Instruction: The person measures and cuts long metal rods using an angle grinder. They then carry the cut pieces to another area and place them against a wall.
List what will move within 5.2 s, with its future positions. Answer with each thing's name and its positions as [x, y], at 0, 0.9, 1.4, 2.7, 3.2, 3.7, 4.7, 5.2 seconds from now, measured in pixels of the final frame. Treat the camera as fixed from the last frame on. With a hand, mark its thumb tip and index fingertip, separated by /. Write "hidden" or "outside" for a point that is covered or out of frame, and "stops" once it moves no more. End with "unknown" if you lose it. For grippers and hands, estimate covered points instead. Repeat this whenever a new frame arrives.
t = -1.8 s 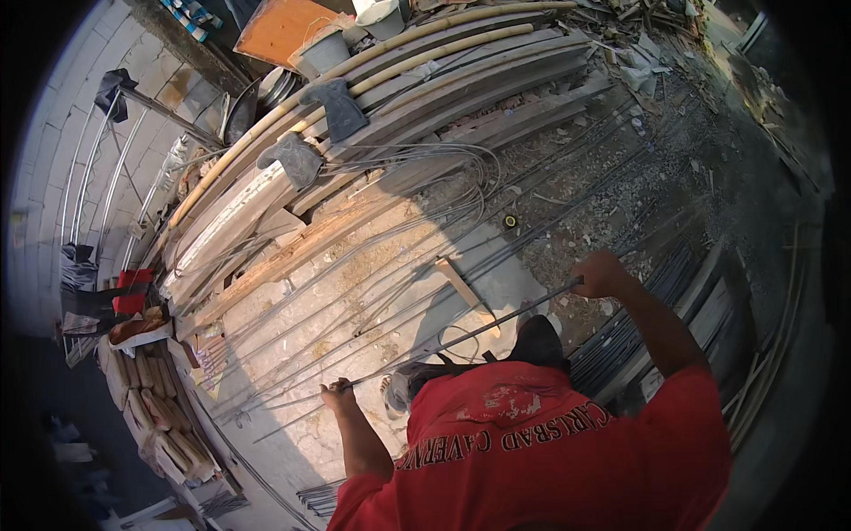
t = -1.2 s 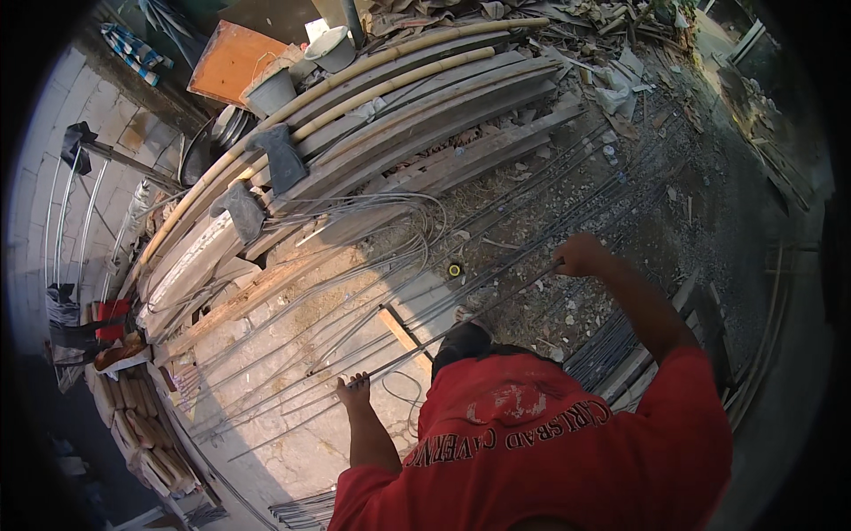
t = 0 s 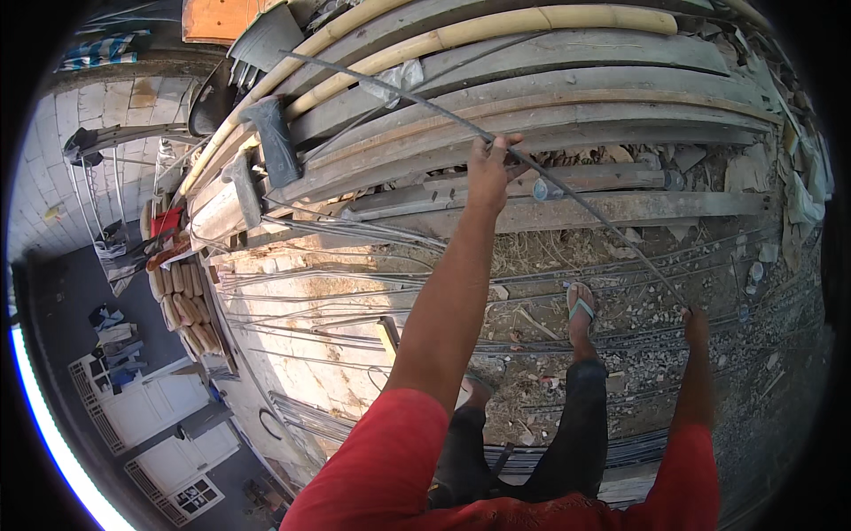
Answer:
straight cut rebar rod: [539, 169] [587, 136] [490, 122] stops
long U-bent rebar rod: [355, 271] [355, 271] [355, 271] [309, 385] [364, 457] [372, 438] [442, 415] [407, 426]
left hand: [496, 142]/[498, 143] [439, 250]/[415, 257] [437, 249]/[409, 249] [285, 461]/[290, 456] [345, 496]/[349, 493] [382, 475]/[392, 472] [461, 411]/[466, 404] [422, 421]/[427, 419]
right hand: [685, 307]/[689, 306] [616, 277]/[630, 263] [480, 277]/[483, 260] [383, 464]/[396, 455] [444, 481]/[454, 470] [472, 443]/[470, 441] [501, 390]/[501, 385] [480, 416]/[483, 411]

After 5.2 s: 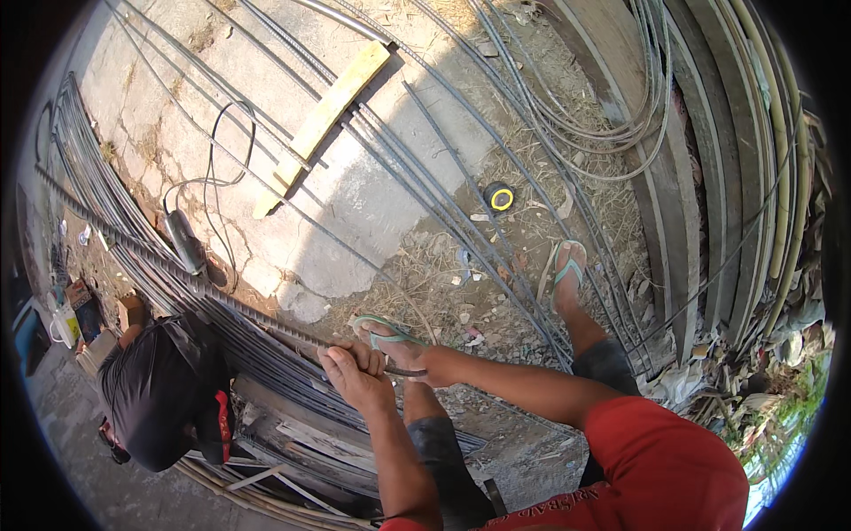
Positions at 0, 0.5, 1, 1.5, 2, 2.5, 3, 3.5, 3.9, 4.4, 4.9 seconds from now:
long U-bent rebar rod: [239, 308] [305, 231] [270, 208] stops
long U-bent rebar rod: [669, 80] [669, 80] [677, 7] hidden hidden hidden [194, 278] [285, 231] [286, 230] [270, 193] [270, 193]
left hand: [332, 345]/[349, 346] [436, 202]/[427, 205] [491, 327]/[482, 323] [540, 288]/[544, 275] [442, 46]/[539, 112] [350, 321]/[432, 339] [306, 311]/[334, 324] [338, 269]/[358, 277] [331, 268]/[321, 270] [425, 455]/[411, 446] [467, 474]/[435, 456]
right hand: [415, 377]/[413, 368] [629, 174]/[645, 172] [641, 137]/[649, 139] unknown

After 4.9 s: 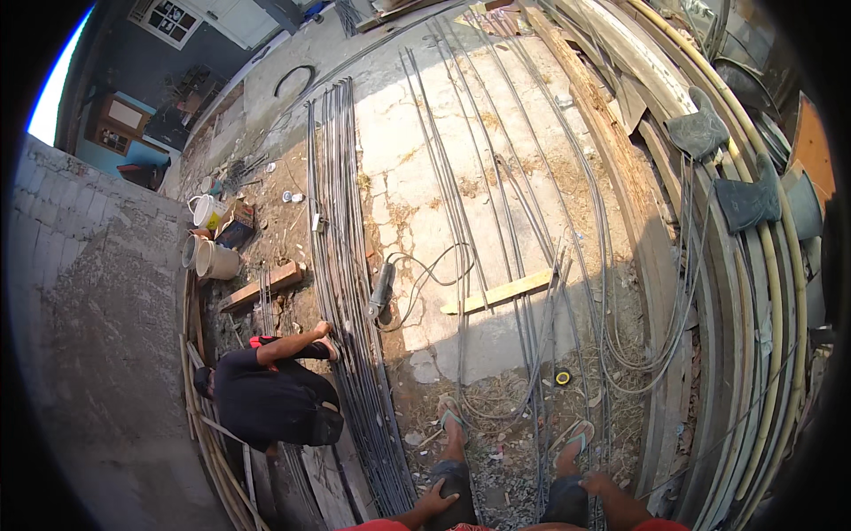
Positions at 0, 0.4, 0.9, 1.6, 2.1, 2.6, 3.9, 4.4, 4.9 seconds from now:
metal rebar bending bar: [525, 212] [525, 212] [525, 212] [525, 212] [525, 212] [525, 212] [522, 202] [526, 198] [535, 171]
left hand: [458, 494]/[445, 479] [379, 482]/[373, 469] [351, 459]/[349, 449] [415, 488]/[407, 475] [310, 514]/[317, 477] unknown
right hand: [580, 481]/[588, 475] [529, 476]/[547, 464] [459, 436]/[473, 430] [555, 442]/[559, 434] [639, 450]/[642, 441] unknown

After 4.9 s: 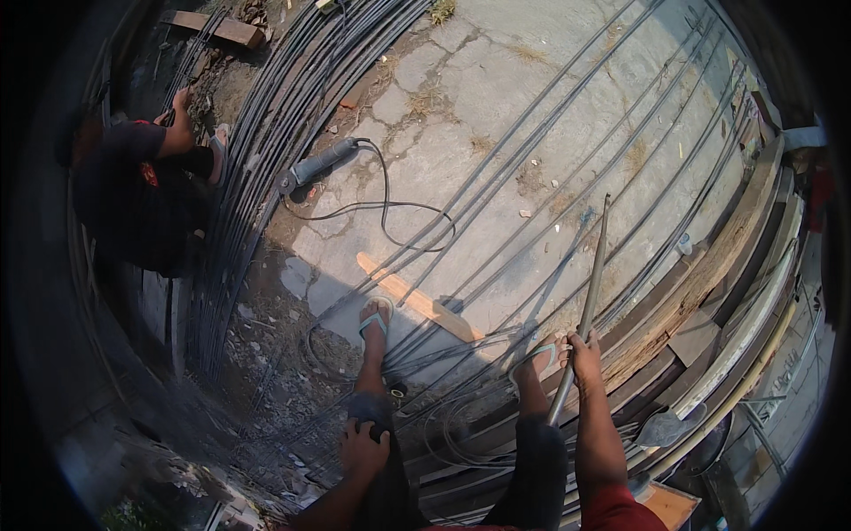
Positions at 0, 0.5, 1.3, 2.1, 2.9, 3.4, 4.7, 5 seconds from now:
metal rebar bending bar: [586, 316] [543, 385] [539, 444] [396, 387] [418, 302] [382, 304] [374, 298] [394, 307]
short rebar piece: hidden hidden [400, 356] [341, 303] [374, 353] [338, 333] [343, 308] [346, 284]
left hand: [388, 436]/[372, 425] [456, 361]/[453, 356] [398, 371]/[391, 363] [338, 326]/[332, 323] [358, 367]/[352, 361] [351, 339]/[352, 332] [350, 329]/[341, 333] [341, 320]/[334, 319]
right hand: [575, 331]/[578, 333] [530, 413]/[532, 417] [521, 470]/[526, 462] [379, 425]/[384, 411] [411, 347]/[415, 342] [350, 359]/[378, 344] [328, 356]/[360, 344] [366, 355]/[398, 341]

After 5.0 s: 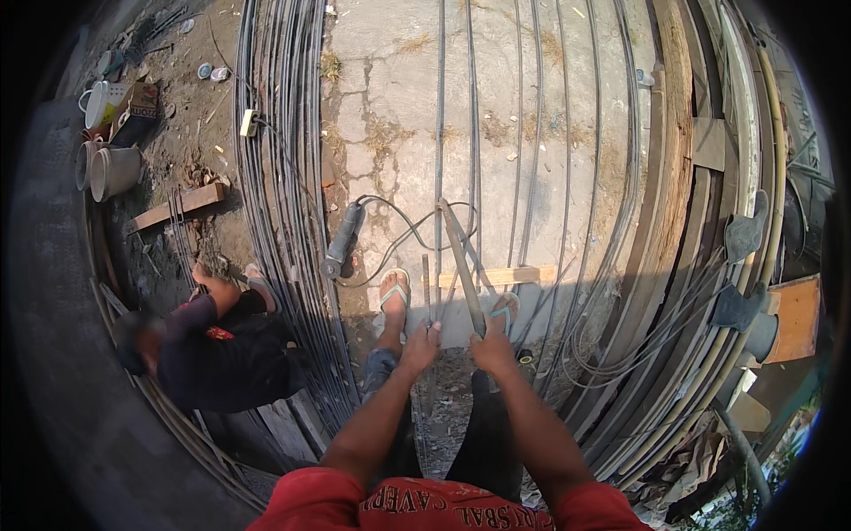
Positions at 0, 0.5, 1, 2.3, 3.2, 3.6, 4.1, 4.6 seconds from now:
long U-bent rebar rod: [439, 226] [439, 226] [439, 226] [431, 290] [437, 270] stops
long U-bent rebar rod: [469, 226] [469, 226] [469, 226] [469, 288] [457, 268] stops
metal rebar bending bar: [469, 292] [577, 305] [579, 317] [574, 326] [597, 414] [594, 393] [594, 376] [558, 391]
short rebar piece: [427, 303] hidden hidden hidden hidden [537, 325] [539, 326] [425, 352]
left hand: [441, 329]/[436, 333] [544, 310]/[537, 301] [549, 305]/[543, 299] [452, 367]/[444, 366] [391, 379]/[387, 379] [522, 360]/[518, 354] [534, 348]/[524, 347] [451, 388]/[446, 386]
right hand: [476, 339]/[490, 313] [567, 370]/[579, 356] [581, 389]/[587, 380] [550, 359]/[552, 358] [576, 434]/[575, 429] [572, 433]/[572, 430] [574, 428]/[576, 426] [551, 429]/[551, 427]

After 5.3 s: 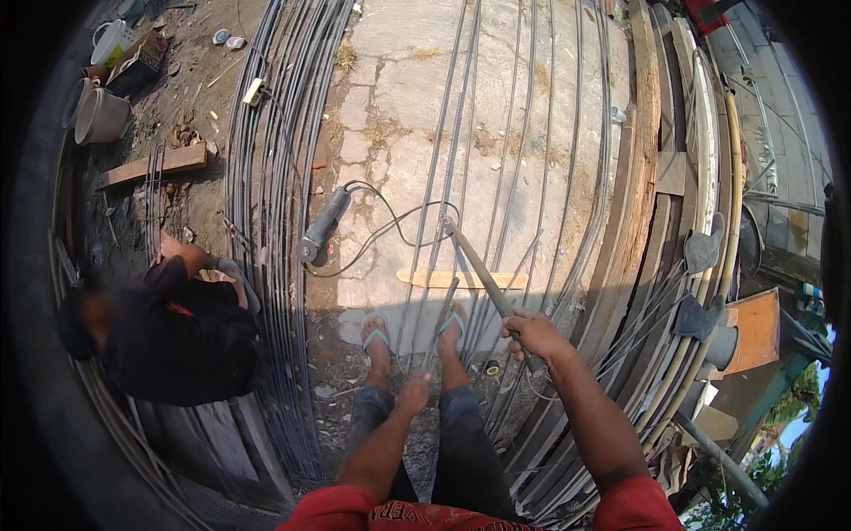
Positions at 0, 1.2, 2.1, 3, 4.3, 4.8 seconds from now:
metal rebar bending bar: [492, 292] [470, 289] [457, 296] [445, 280] [501, 435] [499, 418]
short rebar piece: [436, 332] [433, 344] [427, 322] [411, 327] hidden [499, 335]
left hand: [428, 376]/[417, 372] [430, 368]/[422, 372] [426, 363]/[418, 365] [410, 351]/[398, 354] [422, 400]/[419, 392] [360, 460]/[360, 444]
right hand: [509, 322]/[503, 321] [476, 336]/[485, 315] [454, 357]/[470, 335] [436, 323]/[456, 307] [475, 466]/[488, 462] [478, 451]/[488, 447]

